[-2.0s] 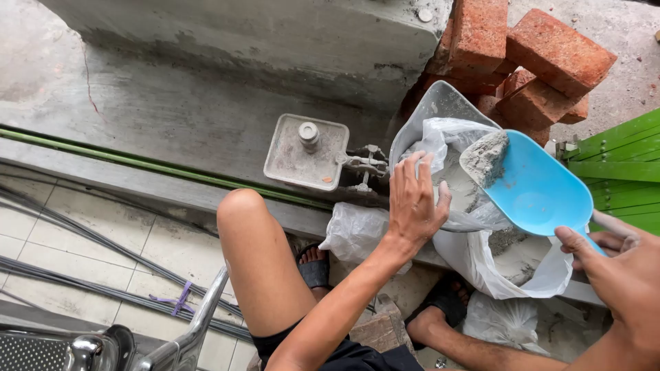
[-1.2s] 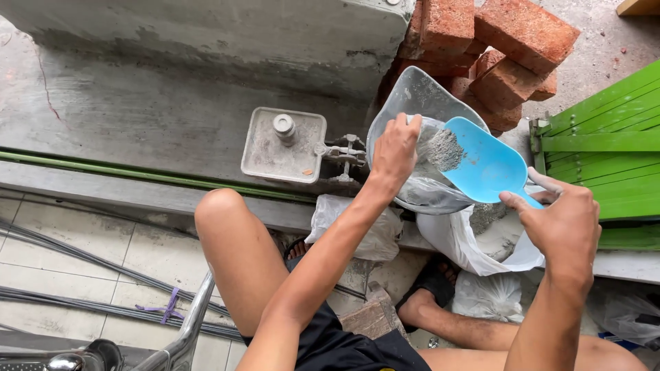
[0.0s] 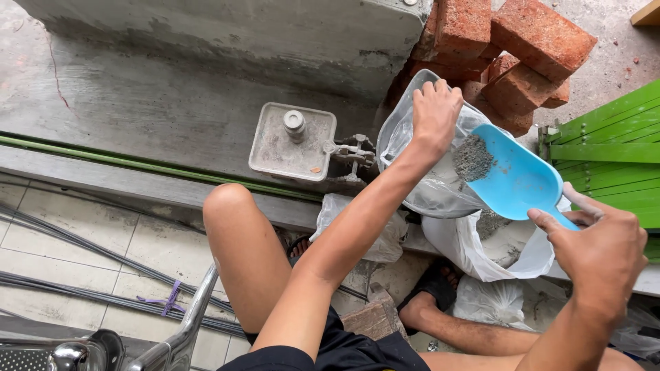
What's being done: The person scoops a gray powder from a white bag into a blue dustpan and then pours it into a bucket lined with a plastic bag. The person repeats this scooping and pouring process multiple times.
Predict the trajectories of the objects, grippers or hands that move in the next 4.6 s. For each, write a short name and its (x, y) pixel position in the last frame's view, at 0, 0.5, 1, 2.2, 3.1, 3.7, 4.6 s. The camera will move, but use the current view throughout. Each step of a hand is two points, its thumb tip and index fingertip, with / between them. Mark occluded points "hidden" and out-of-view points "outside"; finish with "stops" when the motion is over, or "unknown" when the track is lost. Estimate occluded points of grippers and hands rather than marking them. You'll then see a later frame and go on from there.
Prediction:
blue plastic scoop: (514, 178) (491, 172) (488, 167) (460, 157) (506, 153) (491, 165) (586, 173)
translucent plastic bag of gray powder: (438, 170) (439, 175) (445, 170) (457, 148) (455, 170) (446, 167) (459, 159)
left hand: (441, 109)/(450, 105) (439, 109)/(446, 97) (439, 115)/(440, 94) (411, 141)/(405, 132) (423, 140)/(421, 122) (417, 143)/(415, 139) (418, 144)/(402, 141)
right hand: (531, 211)/(572, 187) (509, 200)/(544, 173) (497, 198)/(532, 165) (480, 173)/(490, 158) (528, 181)/(558, 146) (508, 195)/(533, 157) (587, 222)/(652, 205)

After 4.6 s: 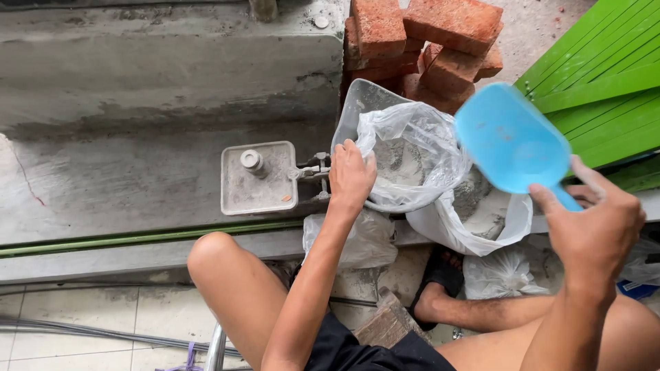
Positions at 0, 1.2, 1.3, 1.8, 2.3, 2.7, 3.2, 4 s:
blue plastic scoop: (516, 142) (410, 162) (412, 166) (415, 163) (432, 156) (438, 154) (438, 156) (448, 155)
translucent plastic bag of gray powder: (410, 157) (413, 148) (414, 150) (415, 153) (409, 170) (403, 167) stops
left hand: (369, 154)/(354, 154) (381, 152)/(369, 158) (389, 152)/(371, 159) (374, 154)/(366, 142) (371, 155)/(363, 153) (364, 150)/(359, 147) (378, 148)/(363, 151) (369, 157)/(355, 144)
right hand: (531, 187)/(579, 156) (434, 183)/(445, 159) (433, 182)/(443, 159) (437, 187)/(449, 166) (452, 184)/(471, 160) (463, 184)/(485, 160) (461, 184)/(478, 159) (472, 186)/(496, 158)

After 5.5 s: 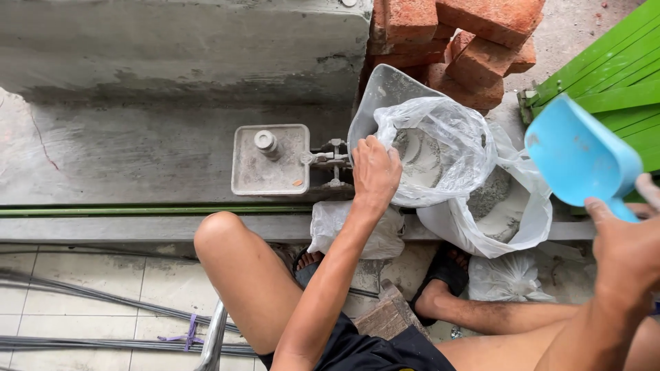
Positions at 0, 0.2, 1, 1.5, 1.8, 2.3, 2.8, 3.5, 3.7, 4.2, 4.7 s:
blue plastic scoop: (582, 158) (506, 156) (431, 163) (457, 151) (460, 150) (455, 152) (524, 148) (546, 193) (571, 174) (459, 161) (430, 165)
translucent plastic bag of gray powder: (432, 153) (422, 151) (441, 140) (427, 158) (429, 159) (426, 160) (428, 154) (433, 148) (435, 149) (430, 153) (436, 148)
left hand: (389, 149)/(379, 150) (388, 147)/(381, 147) (401, 143)/(387, 145) (407, 134)/(379, 127) (405, 133)/(385, 134) (401, 128)/(386, 139) (392, 145)/(378, 171) (377, 130)/(369, 150) (385, 134)/(378, 150) (393, 146)/(387, 144) (392, 144)/(393, 142)
right hand: (589, 200)/(642, 178) (531, 200)/(575, 157) (448, 183)/(468, 169) (475, 183)/(496, 169) (476, 180)/(502, 165) (473, 184)/(498, 166) (540, 195)/(569, 180) (554, 225)/(583, 205) (575, 214)/(626, 188) (478, 194)/(491, 162) (447, 188)/(464, 171)

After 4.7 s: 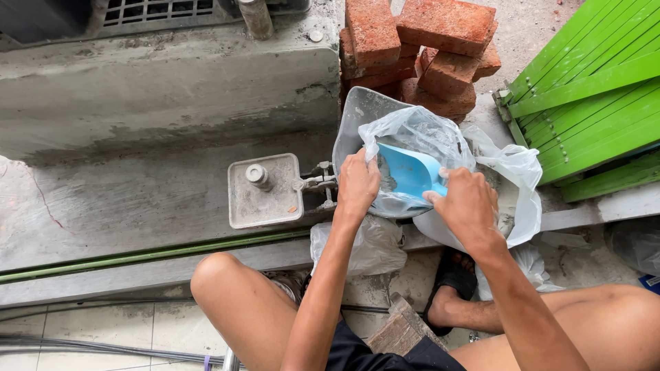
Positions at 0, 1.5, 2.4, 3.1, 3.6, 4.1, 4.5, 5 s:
blue plastic scoop: (411, 175) (446, 158) (456, 151) (449, 152) (432, 154) (429, 158) (414, 154) (407, 151)
translucent plastic bag of gray powder: (415, 159) (407, 167) (408, 169) (407, 167) (404, 167) (408, 168) (411, 164) (405, 170)
left hand: (372, 160)/(373, 159) (380, 158)/(370, 139) (377, 158)/(364, 140) (374, 161)/(362, 140) (365, 164)/(361, 166) (366, 165)/(359, 168) (371, 139)/(366, 142) (365, 148)/(358, 138)
right hand: (431, 195)/(445, 176) (468, 190)/(489, 170) (479, 187)/(504, 156) (476, 187)/(503, 156) (461, 184)/(485, 157) (451, 184)/(468, 157) (434, 173)/(445, 154) (434, 149)/(442, 141)

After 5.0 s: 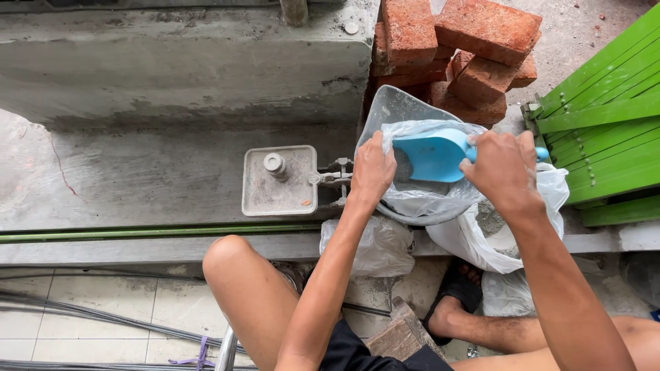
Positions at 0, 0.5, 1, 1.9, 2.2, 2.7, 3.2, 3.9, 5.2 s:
blue plastic scoop: (433, 156) (451, 154) (463, 152) (446, 164) (445, 165) (440, 161) (434, 163) (446, 163) (489, 142)
left hand: (390, 148)/(383, 137) (393, 137)/(385, 144) (391, 141)/(383, 155) (393, 148)/(384, 146) (410, 167)/(383, 135) (413, 179)/(404, 146) (388, 166)/(366, 135) (386, 165)/(383, 160) (389, 148)/(379, 140)
right hand: (462, 157)/(471, 149) (491, 169)/(500, 155) (494, 169)/(512, 148) (473, 181)/(491, 159) (472, 183)/(486, 161) (460, 178)/(475, 158) (452, 180)/(468, 158) (466, 188)/(482, 162) (537, 176)/(552, 160)

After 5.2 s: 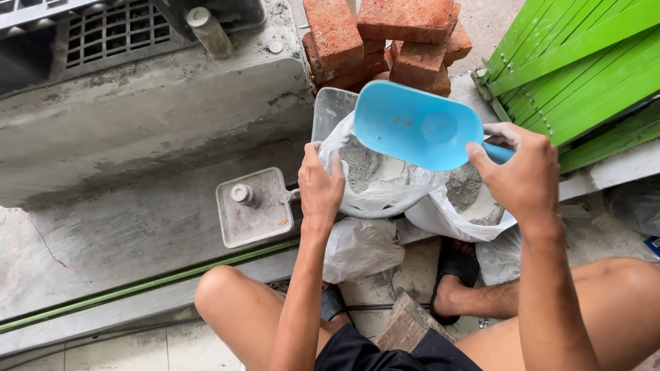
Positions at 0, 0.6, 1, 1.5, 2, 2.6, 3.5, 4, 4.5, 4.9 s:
blue plastic scoop: (420, 127) (399, 111) (438, 78) (418, 106) (433, 75) (463, 35) (361, 88) (381, 74) (504, 31) (514, 48)
translucent plastic bag of gray powder: (382, 172) (376, 169) (377, 155) (373, 174) (370, 165) (368, 156) (382, 178) (381, 179) (376, 159) (378, 163)
left hand: (333, 154)/(324, 149) (329, 171)/(329, 188) (302, 146)/(306, 167) (328, 160)/(314, 164) (296, 157)/(289, 165) (297, 139)/(288, 154) (370, 139)/(376, 142) (390, 145)/(374, 137) (283, 105)/(294, 114) (328, 141)/(307, 143)
right hand: (470, 148)/(480, 130) (437, 146)/(451, 161) (455, 141)/(465, 157) (422, 149)/(454, 157) (435, 130)/(460, 150) (418, 73)/(432, 85) (390, 128)/(394, 135) (387, 138)/(415, 146) (470, 92)/(478, 96) (484, 114)/(481, 111)

